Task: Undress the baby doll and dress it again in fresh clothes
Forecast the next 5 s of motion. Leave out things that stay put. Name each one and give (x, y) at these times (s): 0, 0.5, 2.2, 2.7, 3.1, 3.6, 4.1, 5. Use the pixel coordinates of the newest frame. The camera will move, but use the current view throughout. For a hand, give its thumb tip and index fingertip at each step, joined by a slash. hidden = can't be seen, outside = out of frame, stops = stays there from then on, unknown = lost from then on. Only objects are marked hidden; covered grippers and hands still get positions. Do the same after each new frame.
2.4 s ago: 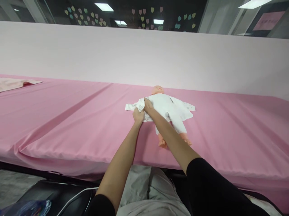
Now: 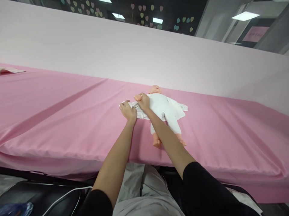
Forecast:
baby doll with white cloth body: (161, 107) (161, 107) (138, 98) (127, 96) (123, 98) (120, 97) stops
white baby shirt with green print: (177, 110) (176, 109) hidden hidden (157, 111) (159, 110) (157, 111) (165, 147)
left hand: (133, 108)/(131, 102) (145, 108)/(142, 104) (127, 99)/(132, 101) (116, 100)/(120, 98) (116, 104)/(112, 101) (137, 110)/(138, 108) (136, 113)/(136, 108) (139, 137)/(140, 129)
right hand: (138, 97)/(139, 96) (140, 104)/(139, 97) unknown

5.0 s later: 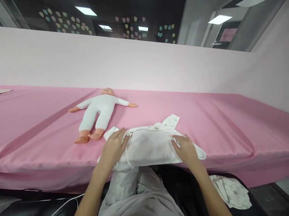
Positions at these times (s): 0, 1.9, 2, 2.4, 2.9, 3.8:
white baby shirt with green print: (151, 145) (152, 203) (152, 193) (151, 180) (152, 187) (147, 188)
right hand: (173, 140)/(171, 138) (184, 199)/(186, 212) (182, 191)/(183, 201) (178, 167)/(172, 173) (170, 166)/(168, 173) (166, 167)/(170, 172)

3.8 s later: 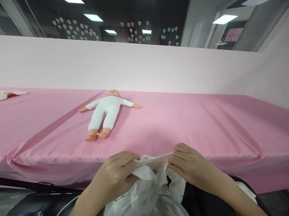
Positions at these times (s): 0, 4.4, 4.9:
white baby shirt with green print: (153, 181) (154, 187) (157, 187)
left hand: (133, 163)/(140, 166) (155, 174)/(160, 173) (151, 182)/(158, 173)
right hand: (170, 164)/(174, 169) (161, 201)/(154, 194) (165, 203)/(156, 202)

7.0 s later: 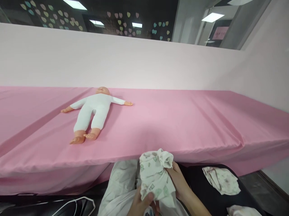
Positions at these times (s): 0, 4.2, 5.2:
white baby shirt with green print: (156, 176) hidden (186, 120)
left hand: (150, 191)/(158, 183) (150, 188)/(153, 185) (150, 191)/(152, 178)

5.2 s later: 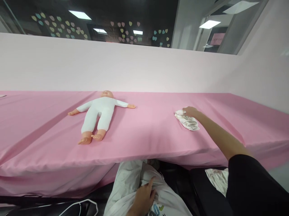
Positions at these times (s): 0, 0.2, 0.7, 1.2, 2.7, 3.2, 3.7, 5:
white baby shirt with yellow print: hidden (171, 94) (135, 96) (133, 110) (149, 117) (149, 116) (148, 113) (143, 118)
left hand: (154, 191)/(156, 179) (156, 183)/(159, 167) (129, 90)/(119, 82) (127, 109)/(125, 105) (141, 112)/(142, 108) (136, 117)/(137, 115) (141, 111)/(142, 108) (114, 95)/(115, 95)

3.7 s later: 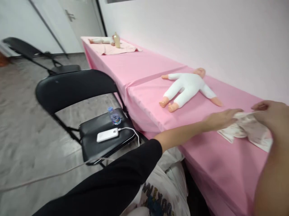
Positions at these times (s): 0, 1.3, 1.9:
white baby shirt with yellow print: (247, 128) (250, 133) (253, 144)
left hand: (238, 118)/(242, 114) (235, 73)/(233, 74) unknown
right hand: (259, 112)/(257, 109) outside unknown

